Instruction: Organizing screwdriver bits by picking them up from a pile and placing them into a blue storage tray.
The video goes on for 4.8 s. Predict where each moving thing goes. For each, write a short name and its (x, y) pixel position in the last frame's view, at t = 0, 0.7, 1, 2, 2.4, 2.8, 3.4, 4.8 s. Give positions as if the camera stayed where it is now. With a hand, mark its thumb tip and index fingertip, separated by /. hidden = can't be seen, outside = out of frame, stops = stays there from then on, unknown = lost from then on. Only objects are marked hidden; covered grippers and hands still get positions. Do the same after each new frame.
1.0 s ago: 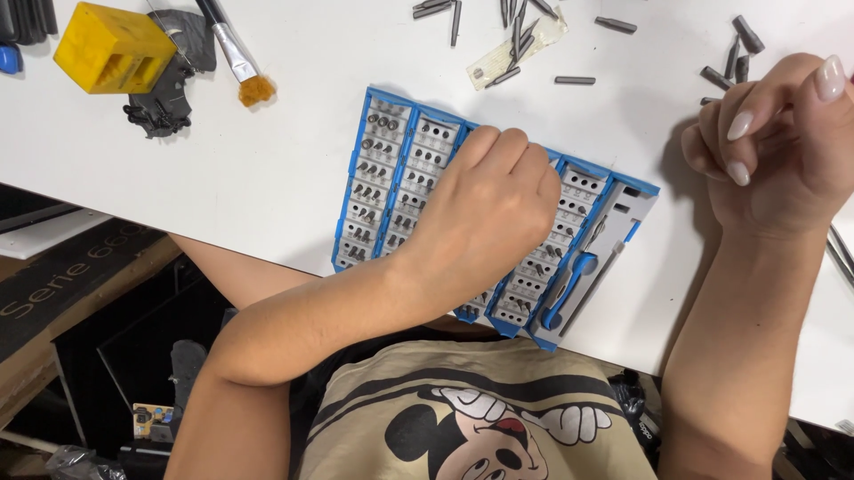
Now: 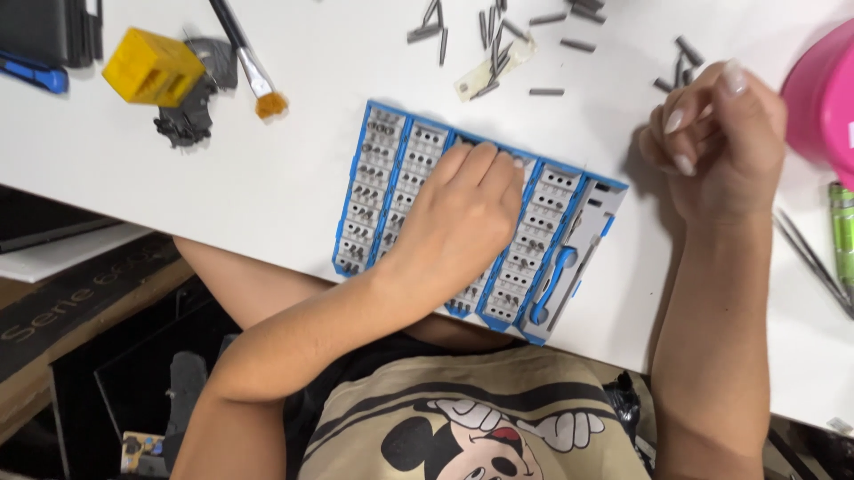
small metal screwdriver bit: (514, 29) (514, 29) (512, 28) (436, 162) (405, 217) (409, 214) (417, 208) (445, 186)
left hand: (511, 168)/(503, 196) (486, 105)/(491, 105) (493, 13)/(495, 1) (465, 126)/(473, 101) (388, 220)/(404, 196) (393, 215)/(419, 191) (402, 213)/(426, 200) (432, 190)/(440, 182)
right hand: (723, 74)/(681, 120) (722, 71)/(677, 126) (724, 71)/(678, 122) (721, 68)/(678, 121) (717, 73)/(678, 125) (724, 74)/(683, 127) (738, 68)/(689, 124) (740, 84)/(704, 125)

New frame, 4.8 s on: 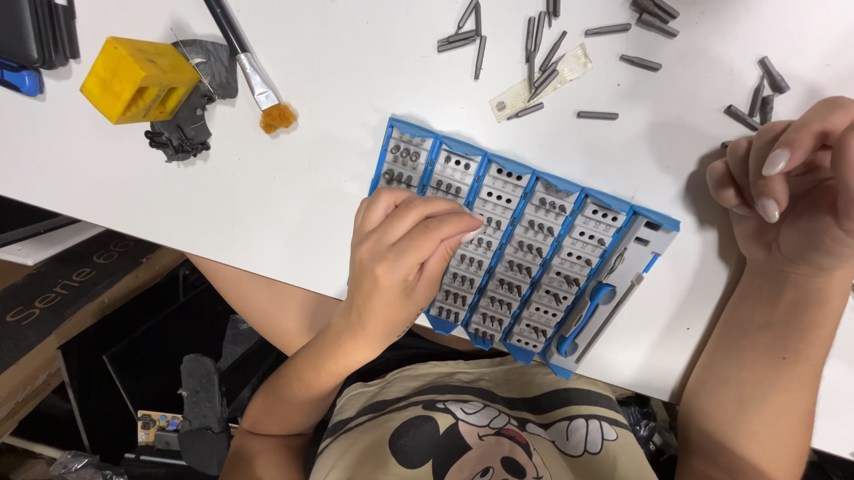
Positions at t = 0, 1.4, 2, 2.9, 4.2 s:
left hand: (466, 226)/(477, 221) (467, 229)/(475, 228) (465, 214)/(476, 218) (445, 216)/(479, 222) (530, 126)/(521, 109)
right hand: (842, 128)/(785, 166) (848, 141)/(776, 167) (791, 155)/(774, 165) (793, 155)/(770, 161) (846, 120)/(780, 166)

